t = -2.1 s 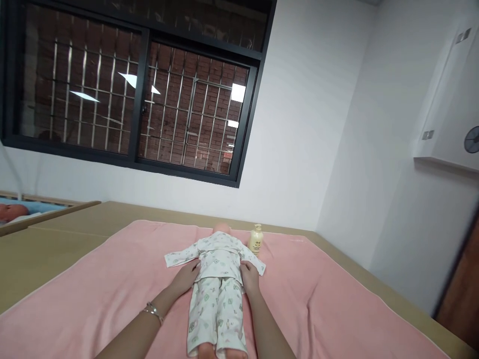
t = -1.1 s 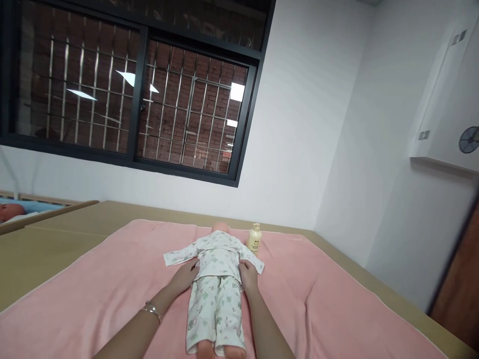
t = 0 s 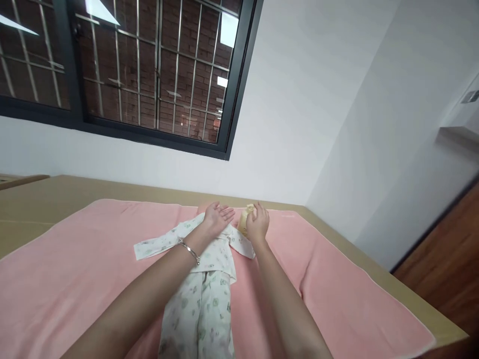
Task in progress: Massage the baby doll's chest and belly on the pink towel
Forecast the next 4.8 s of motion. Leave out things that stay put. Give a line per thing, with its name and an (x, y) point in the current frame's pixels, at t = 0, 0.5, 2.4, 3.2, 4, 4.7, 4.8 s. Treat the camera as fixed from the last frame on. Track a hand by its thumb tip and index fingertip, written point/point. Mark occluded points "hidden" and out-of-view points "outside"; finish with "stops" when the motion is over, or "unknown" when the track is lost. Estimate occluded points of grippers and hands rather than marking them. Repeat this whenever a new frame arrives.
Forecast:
left hand: (220, 202)/(228, 204) (233, 201)/(243, 202) (211, 220)/(222, 223) unknown
right hand: (252, 213)/(252, 203) (243, 203)/(242, 207) (193, 236)/(198, 207) (219, 219)/(219, 197) (202, 233)/(198, 223) (206, 223)/(208, 216) (208, 222)/(214, 215)

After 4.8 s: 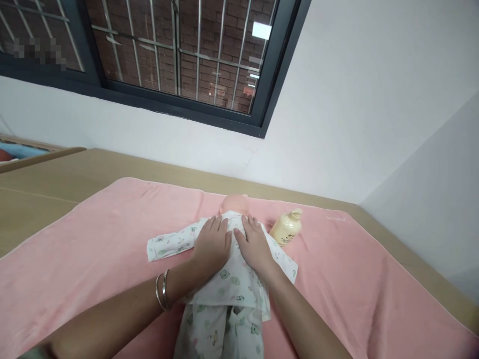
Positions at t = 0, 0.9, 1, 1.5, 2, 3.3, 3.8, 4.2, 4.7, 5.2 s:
left hand: (227, 230)/(229, 221) (226, 225)/(227, 220) (227, 226)/(225, 219) (228, 229)/(226, 223) (227, 227)/(226, 221) (227, 226)/(230, 225) (232, 236)/(233, 225) (227, 228)/(229, 217) (227, 229)/(228, 218) (220, 227)/(217, 210)
right hand: (236, 227)/(243, 215) (234, 239)/(232, 228) (239, 235)/(232, 233) (238, 231)/(239, 221) (236, 230)/(239, 217) (238, 231)/(240, 219) (243, 225)/(241, 216) (236, 236)/(238, 223) (238, 232)/(240, 220) (237, 233)/(236, 215)

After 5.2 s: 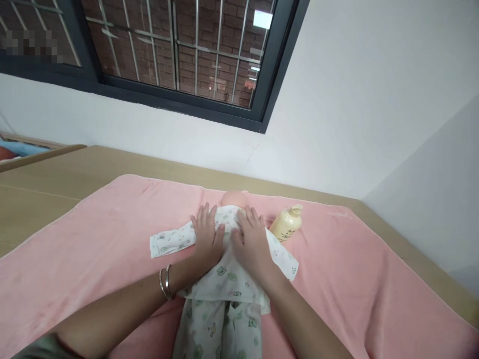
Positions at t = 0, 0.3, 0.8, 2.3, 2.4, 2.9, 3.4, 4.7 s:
left hand: (220, 223)/(217, 207) (219, 223)/(209, 203) (221, 224)/(211, 203) (269, 201)/(281, 206) (265, 201)/(277, 206) (244, 204)/(273, 206) (243, 219)/(275, 207) (255, 267)/(267, 234)
right hand: (237, 229)/(236, 212) (232, 231)/(233, 212) (234, 231)/(231, 217) (292, 215)/(287, 207) (290, 215)/(287, 207) (241, 229)/(247, 200) (235, 254)/(254, 199) (266, 243)/(281, 203)

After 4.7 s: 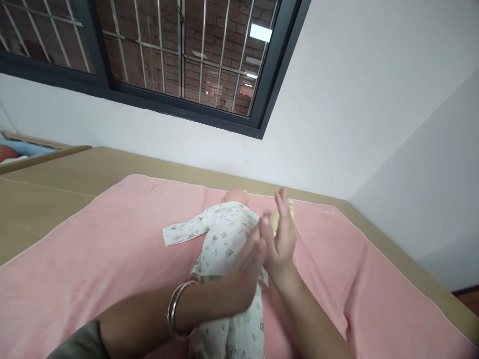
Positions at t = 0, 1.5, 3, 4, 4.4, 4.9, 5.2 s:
left hand: (260, 238)/(268, 217) (228, 212)/(231, 207) (231, 213)/(229, 215) (233, 221)/(228, 212) (231, 212)/(229, 208) (234, 221)/(231, 211) (230, 212)/(230, 215)
right hand: (268, 220)/(279, 191) (235, 221)/(232, 209) (239, 220)/(241, 216) (243, 216)/(242, 208) (237, 222)/(238, 212) (242, 218)/(244, 208) (238, 226)/(237, 217)

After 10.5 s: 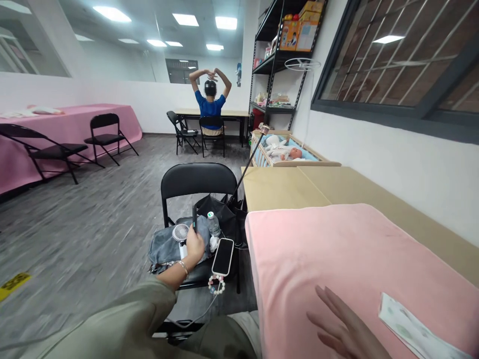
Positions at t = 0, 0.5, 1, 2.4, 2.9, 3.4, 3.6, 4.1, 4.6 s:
black smartphone: (195, 220) (262, 249) (268, 270) (189, 215) (189, 221) (190, 226) (207, 210) (233, 231) (233, 232)
left hand: (197, 231)/(197, 223) (266, 266)/(267, 244) (262, 280)/(269, 257) (183, 208)/(188, 203) unknown

